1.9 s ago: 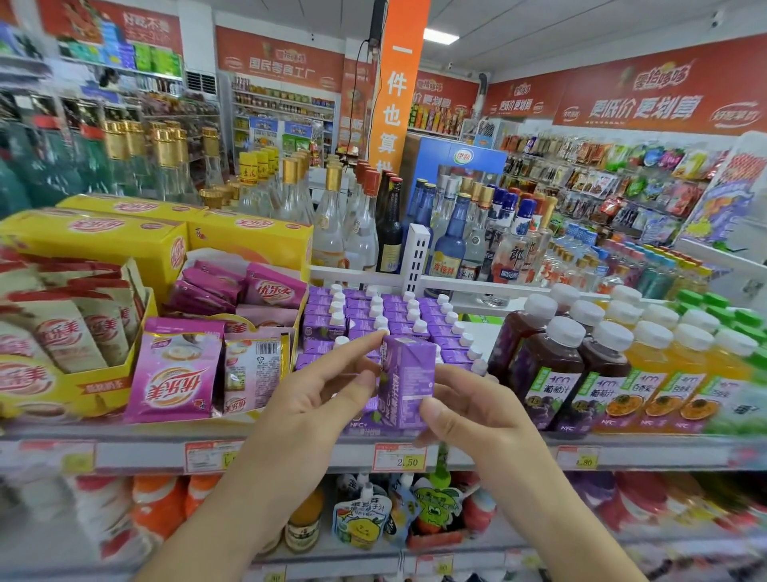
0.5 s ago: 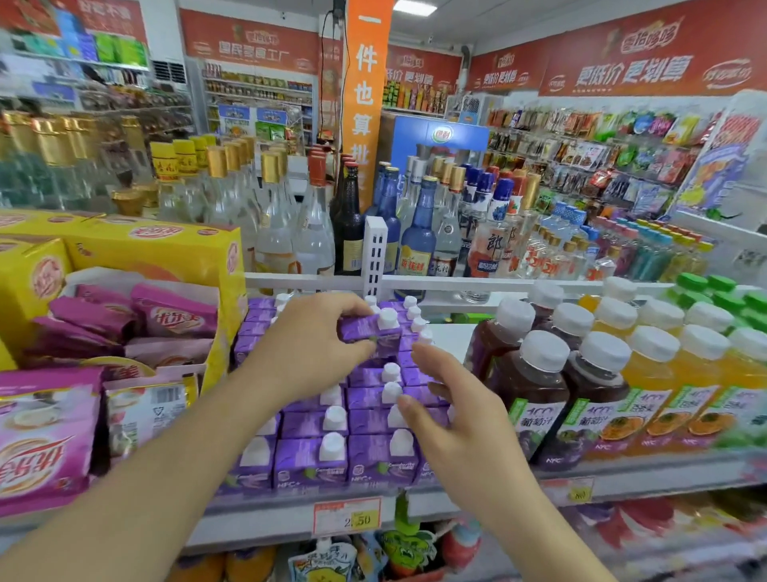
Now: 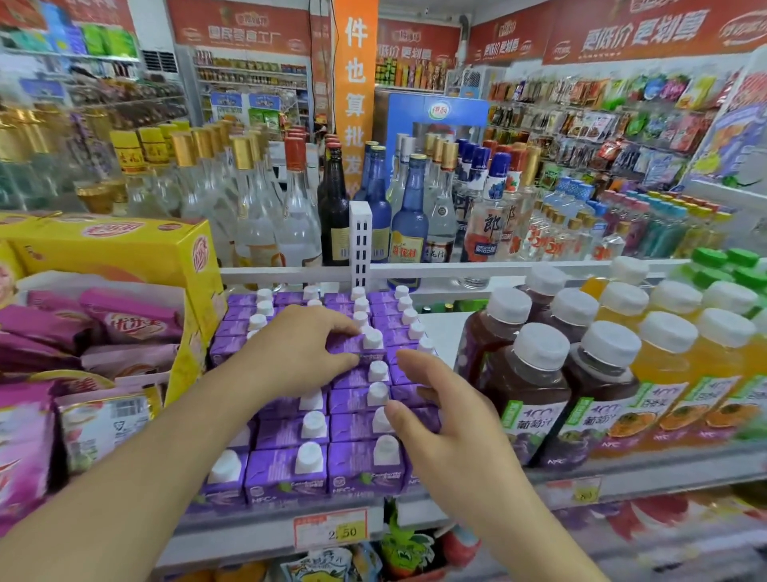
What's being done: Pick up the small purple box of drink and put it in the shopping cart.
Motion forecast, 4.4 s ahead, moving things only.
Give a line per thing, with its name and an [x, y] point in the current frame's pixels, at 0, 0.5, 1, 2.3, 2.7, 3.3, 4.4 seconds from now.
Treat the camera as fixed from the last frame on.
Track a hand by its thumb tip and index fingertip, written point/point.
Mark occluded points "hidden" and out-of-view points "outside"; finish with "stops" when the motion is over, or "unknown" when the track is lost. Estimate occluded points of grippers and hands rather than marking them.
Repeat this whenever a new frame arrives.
small purple drink carton: [357, 346] hidden hidden hidden hidden [323, 375] [323, 375]
small purple drink carton: [399, 354] [399, 354] [411, 352] [344, 421] [306, 446] [272, 464] [288, 448]
left hand: [359, 350]/[361, 321] [407, 340]/[414, 321] [429, 351]/[431, 337] [304, 418]/[321, 388] [256, 446]/[279, 417] [217, 430]/[287, 437] [232, 504]/[250, 413]
right hand: [390, 393]/[401, 345] [418, 399]/[411, 351] [531, 356]/[507, 333] [350, 464]/[362, 386] [301, 502]/[320, 428] [269, 542]/[274, 449] [310, 506]/[318, 420]

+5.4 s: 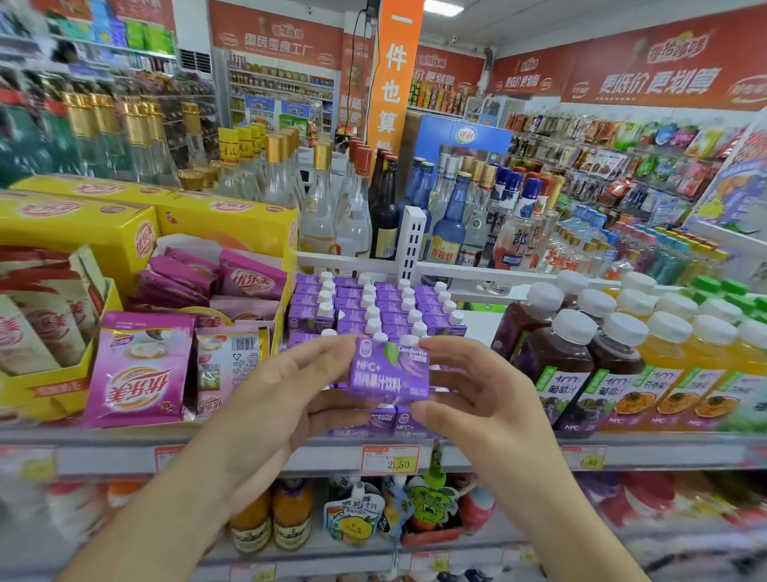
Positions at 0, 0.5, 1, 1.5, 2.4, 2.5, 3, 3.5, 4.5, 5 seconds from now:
small purple drink carton: [389, 371] [417, 367] [467, 308] [457, 328] [444, 324] stops
small purple drink carton: [445, 325] [445, 325] hidden hidden [444, 318] [444, 317] [441, 284] [430, 313] [383, 355] [394, 351]
left hand: [350, 352]/[370, 343] [413, 379]/[408, 341] [462, 316]/[460, 302] [457, 335]/[449, 318] [464, 318]/[460, 316] [461, 315]/[460, 314] [446, 258]/[449, 257] [434, 270]/[439, 276] [339, 322]/[383, 352] [372, 366]/[362, 320]
right hand: [414, 406]/[422, 356] [440, 386]/[441, 349] [560, 312]/[550, 277] [555, 323]/[539, 306] [557, 322]/[539, 306] [558, 320]/[539, 306] [553, 325]/[539, 297] [472, 342]/[470, 280] [416, 365]/[422, 336] [413, 390]/[422, 336]

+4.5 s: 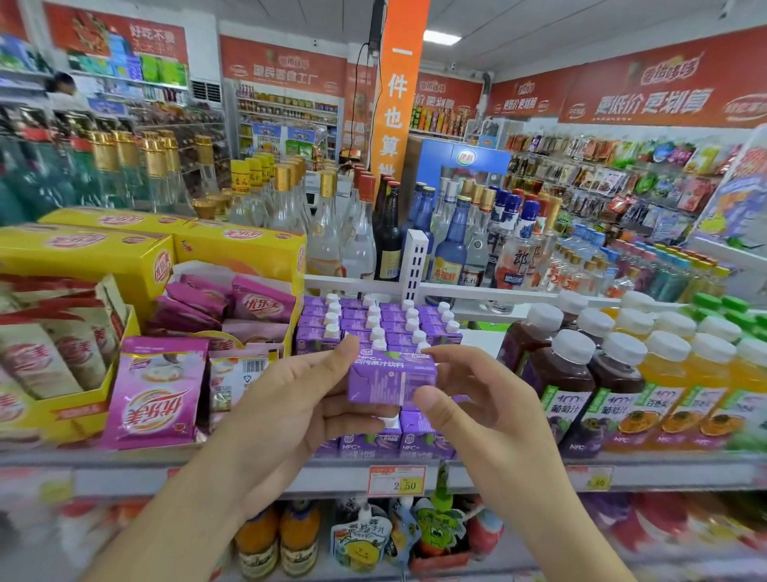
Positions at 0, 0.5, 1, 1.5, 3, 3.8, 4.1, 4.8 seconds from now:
small purple drink carton: [391, 377] [401, 372] [422, 375] [440, 376] [402, 375] [442, 378] [457, 334] [452, 333]
left hand: [349, 346]/[391, 374] [380, 388]/[370, 343] [402, 395]/[412, 338] [394, 395]/[417, 354] [367, 351]/[422, 380] [433, 378]/[443, 323] [451, 335]/[458, 311] [450, 337]/[454, 319]
right hand: [422, 387]/[428, 358] [420, 411]/[427, 358] [424, 420]/[437, 363] [444, 404]/[431, 357] [420, 403]/[421, 365] [462, 384]/[459, 353] [537, 326]/[528, 288] [544, 334]/[535, 312]

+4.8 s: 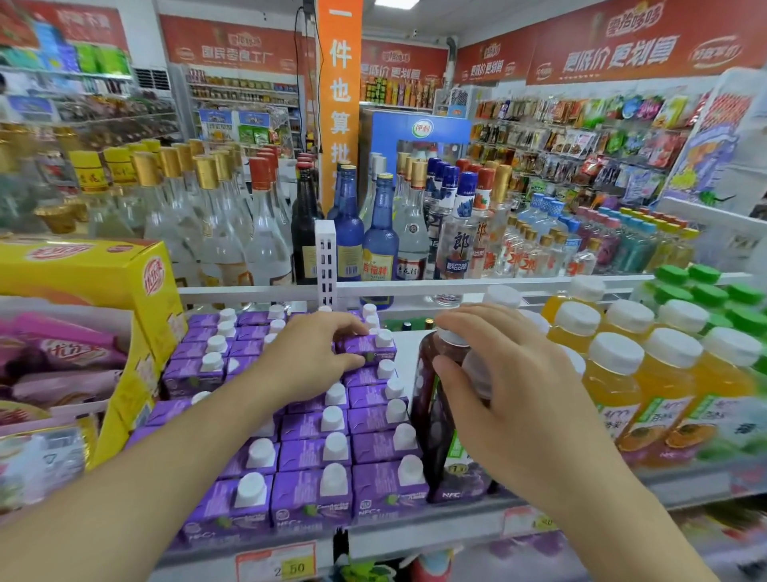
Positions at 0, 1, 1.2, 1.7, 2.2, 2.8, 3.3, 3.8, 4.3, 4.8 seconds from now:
small purple drink carton: hidden [317, 352] [310, 326] [247, 427] [167, 485] [135, 503] [178, 507] [193, 499] [210, 485] [198, 501]
left hand: [362, 355]/[367, 331] [320, 329]/[318, 332] [299, 295]/[302, 297] [250, 356]/[269, 365] [88, 493]/[163, 430] outside/[111, 448] outside/[147, 462] [124, 556]/[154, 449] outside/[142, 451] outside/[172, 465]
right hand: [448, 361]/[437, 328] [449, 378]/[445, 321] [431, 374]/[429, 308] [277, 434]/[275, 371] [176, 490]/[227, 449] [147, 507]/[189, 466] [194, 537]/[198, 487] [223, 482]/[251, 452] [243, 518]/[252, 442] [199, 495]/[209, 466]

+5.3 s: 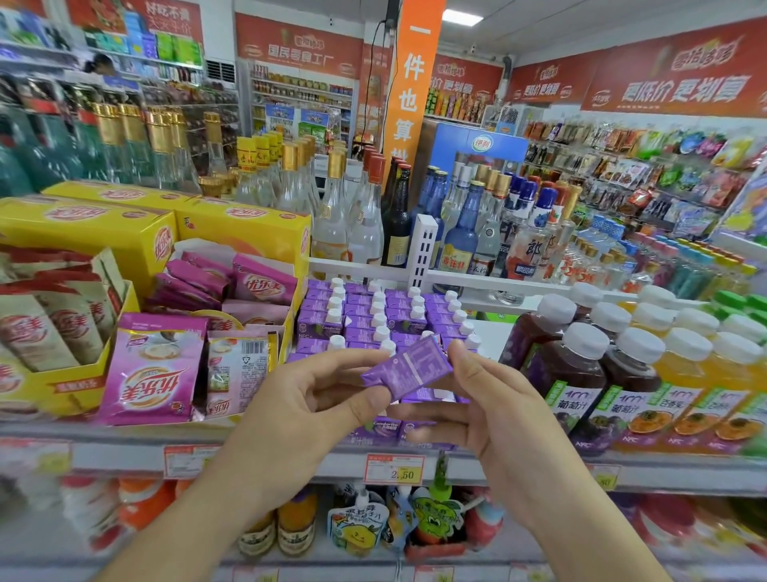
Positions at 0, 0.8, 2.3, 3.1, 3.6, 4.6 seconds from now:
small purple drink carton: [407, 368] [427, 342] [407, 327] stops
small purple drink carton: [363, 311] [363, 311] [363, 311] [365, 304] [390, 323] outside
left hand: [381, 396]/[387, 354] [417, 338]/[432, 316] [386, 342]/[382, 324] [373, 348]/[377, 336] [362, 350]/[351, 307] outside
right hand: [452, 349]/[411, 364] [455, 345]/[460, 297] [437, 296]/[425, 281] [384, 289]/[378, 282] [417, 304]/[411, 299] outside

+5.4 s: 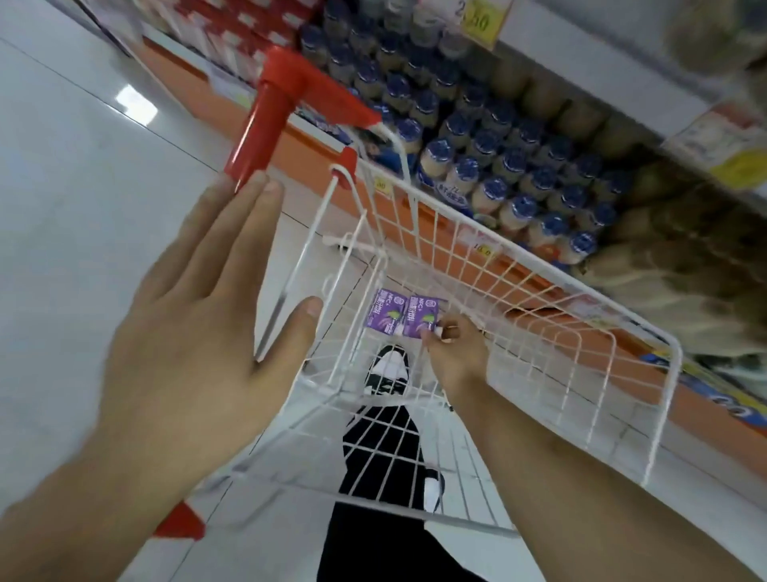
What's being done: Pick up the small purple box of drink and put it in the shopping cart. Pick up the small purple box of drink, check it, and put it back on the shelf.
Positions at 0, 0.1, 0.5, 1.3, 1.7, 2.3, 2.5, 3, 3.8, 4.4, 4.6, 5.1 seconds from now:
small purple drink carton: [422, 317] [422, 320] [452, 333] hidden hidden hidden hidden hidden hidden hidden hidden hidden
left hand: [307, 298]/[265, 190] [301, 299]/[260, 196] [342, 312]/[329, 174] unknown
right hand: [421, 329]/[432, 328] [424, 336]/[435, 327] [493, 404]/[486, 384] unknown

